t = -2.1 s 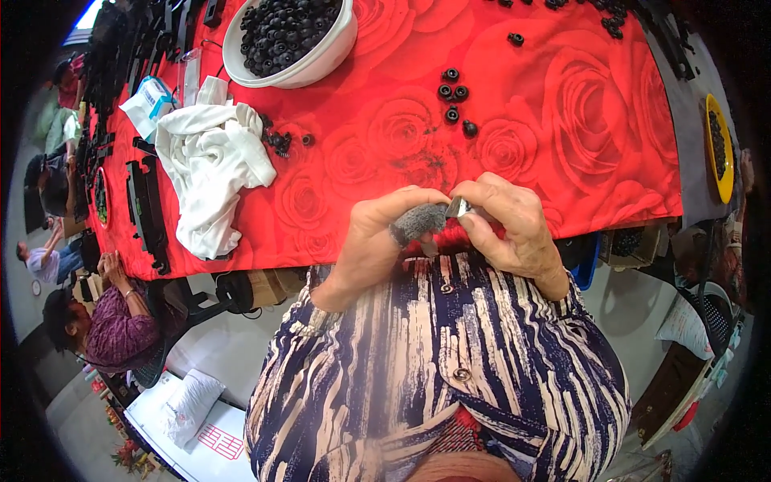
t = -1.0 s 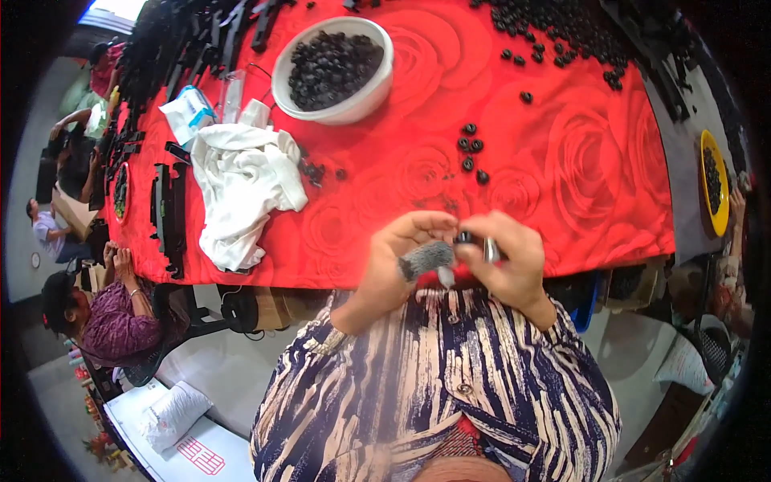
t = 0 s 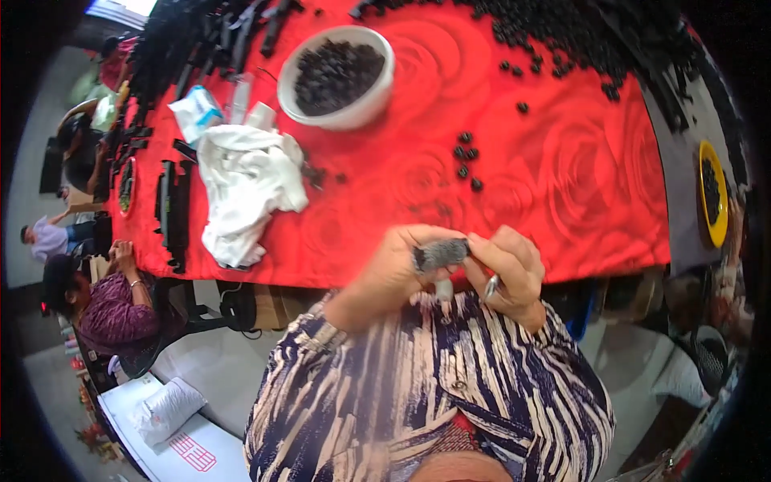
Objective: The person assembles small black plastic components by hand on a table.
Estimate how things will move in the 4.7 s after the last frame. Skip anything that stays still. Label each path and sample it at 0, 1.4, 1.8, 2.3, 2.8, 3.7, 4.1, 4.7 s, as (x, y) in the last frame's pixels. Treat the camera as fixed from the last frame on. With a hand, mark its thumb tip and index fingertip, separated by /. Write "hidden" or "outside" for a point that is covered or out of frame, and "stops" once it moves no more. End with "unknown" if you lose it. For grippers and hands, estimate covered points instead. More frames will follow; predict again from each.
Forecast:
small metal trimming blade: (492, 287) (471, 250) (467, 251) (457, 267) (474, 286) (486, 252) (489, 254) (510, 244)
small black plastic wheel: (466, 247) (460, 261) (458, 260) (442, 244) (453, 250) hidden hidden hidden
small black plastic wheel: (477, 184) (477, 184) (477, 184) (477, 184) (477, 184) (477, 184) (474, 201) (469, 226)
left hand: (449, 250)/(461, 241) (438, 262)/(454, 249) (437, 262)/(453, 251) (431, 240)/(446, 244) (448, 263)/(455, 264) (442, 179)/(447, 165) (476, 193)/(473, 179) (455, 220)/(462, 226)
right hand: (465, 249)/(475, 231) (473, 258)/(471, 239) (471, 259)/(469, 240) (457, 274)/(462, 247) (452, 263)/(458, 246) (469, 239)/(478, 235) (470, 236)/(478, 233) (478, 243)/(482, 218)

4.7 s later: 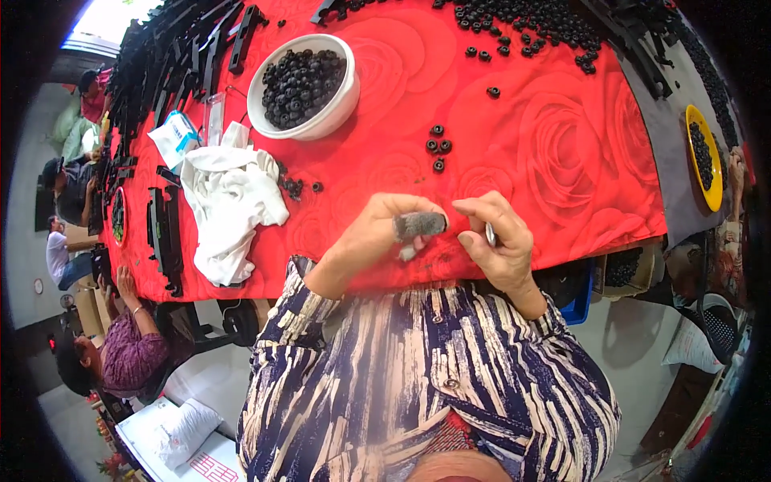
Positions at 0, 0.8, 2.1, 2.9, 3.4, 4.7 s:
small metal trimming blade: (490, 234) (474, 260) (453, 247) (448, 251) (444, 259) (445, 246)
small black plastic wheel: (445, 222) (434, 258) stops
left hand: (431, 216)/(440, 221) (429, 265)/(440, 255) (425, 269)/(435, 252) (426, 272)/(440, 255) (422, 268)/(434, 256) (419, 261)/(434, 248)
right hand: (458, 237)/(458, 211) (436, 268)/(431, 243) (456, 259)/(451, 234) (454, 262)/(448, 242) (449, 265)/(443, 250) (448, 254)/(442, 236)

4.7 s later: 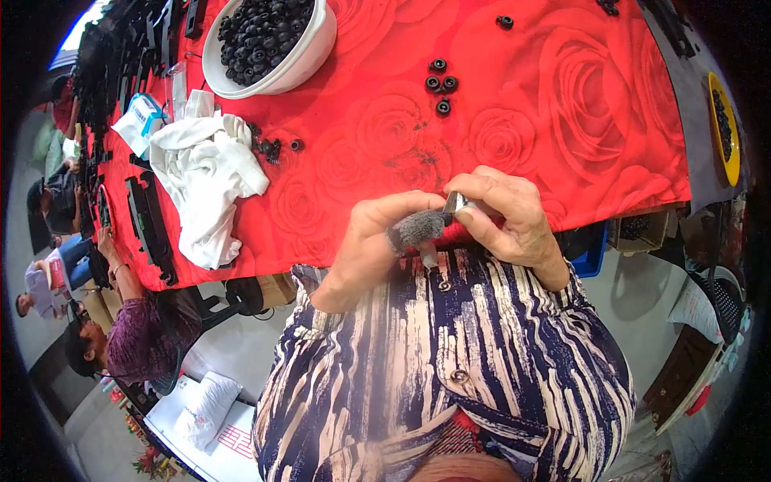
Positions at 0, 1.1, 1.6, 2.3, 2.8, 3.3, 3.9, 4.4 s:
small metal trimming blade: (455, 202) (459, 217) (460, 188) (450, 194) (442, 199) (461, 197) (486, 195) (526, 163)
left hand: (425, 223)/(442, 205) (425, 203)/(441, 209) (241, 84)/(242, 68) unknown
right hand: (460, 213)/(452, 191) (446, 224)/(435, 202) (445, 189)/(448, 178) (446, 193)/(444, 182) (438, 205)/(442, 187) (443, 198)/(441, 178) (458, 181)/(460, 178) (493, 147)/(488, 148)

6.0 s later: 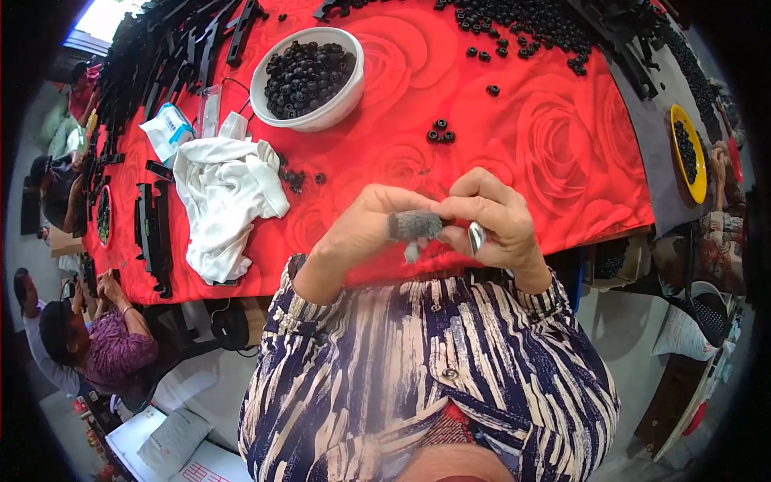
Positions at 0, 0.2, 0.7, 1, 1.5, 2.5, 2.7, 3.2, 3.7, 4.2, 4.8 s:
small metal trimming blade: (476, 236) (483, 230) (482, 255) (473, 206) (458, 200) (457, 206) (454, 202) (458, 190) (449, 201) (466, 209) (457, 225)
small black plastic wheel: (443, 223) (447, 216) (444, 213) (435, 210) (442, 210) (444, 216) (441, 211) (435, 201) (434, 210) (427, 207) (439, 211)
left hand: (421, 211)/(440, 209) (430, 220)/(447, 215) (426, 222)/(442, 200) (426, 220)/(440, 197) (430, 221)/(444, 197) (429, 222)/(445, 206) (427, 214)/(442, 202) (420, 208)/(436, 192) (418, 217)/(434, 199) (411, 203)/(430, 197) (424, 211)/(441, 219)
right hand: (441, 232)/(437, 206) (442, 229)/(440, 200) (449, 229)/(455, 202) (466, 220)/(463, 191) (465, 212)/(463, 191) (464, 216)/(459, 194) (459, 212)/(454, 191) (464, 201)/(458, 179) (455, 210)/(453, 191) (456, 225)/(454, 193) (449, 229)/(443, 203)

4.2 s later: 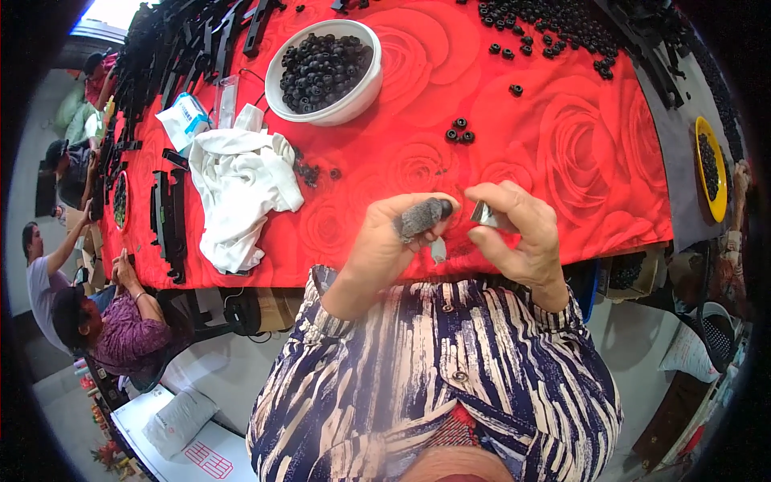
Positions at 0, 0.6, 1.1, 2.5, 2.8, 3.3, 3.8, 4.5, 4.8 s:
small metal trimming blade: (483, 214) (473, 230) (487, 209) (480, 203) (476, 245) (483, 235) (485, 239) (475, 200) (473, 196)
small black plastic wheel: (452, 135) (452, 135) (452, 135) (454, 188) (458, 207) (454, 215) (456, 202) stops
left hand: (427, 204)/(447, 199) (440, 213)/(457, 222) (282, 84)/(289, 62) (432, 191)/(443, 175) (433, 204)/(448, 195) (433, 214)/(451, 208) (433, 208)/(453, 196) (434, 212)/(451, 189) (434, 214)/(450, 192)
right hand: (472, 230)/(471, 197) (465, 232)/(459, 207) (476, 211)/(477, 199) (455, 207)/(461, 178) (457, 224)/(459, 203) (454, 224)/(450, 204) (457, 219)/(457, 192) (479, 211)/(477, 184) (478, 204)/(477, 181)

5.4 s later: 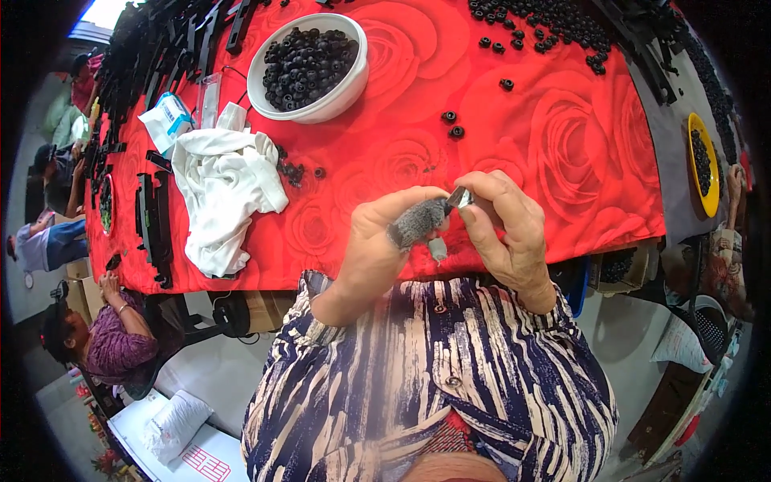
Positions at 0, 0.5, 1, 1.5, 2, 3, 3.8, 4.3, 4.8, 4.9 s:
small metal trimming blade: (459, 198) (458, 204) (467, 209) (447, 243) (460, 201) (456, 194) (471, 250) (472, 280) (477, 224) (465, 216)
small black plastic wheel: (443, 206) (444, 211) (437, 198) (442, 218) (432, 208) (436, 199) (444, 229) (447, 231) (441, 227) (442, 226)
left hand: (425, 216)/(443, 193) (427, 217)/(446, 202) (418, 193)/(437, 197) (424, 208)/(441, 211) (411, 206)/(435, 204) (414, 200)/(433, 191) (424, 224)/(435, 212) (415, 223)/(453, 228) (422, 226)/(447, 219) (422, 224)/(447, 218)
right hand: (463, 207)/(466, 182) (464, 210)/(461, 185) (456, 224)/(461, 188) (446, 245)/(449, 215) (461, 212)/(459, 183) (457, 205)/(457, 180) (441, 238)/(441, 213) (448, 245)/(451, 222) (468, 236)/(467, 207) (467, 227)/(464, 205)

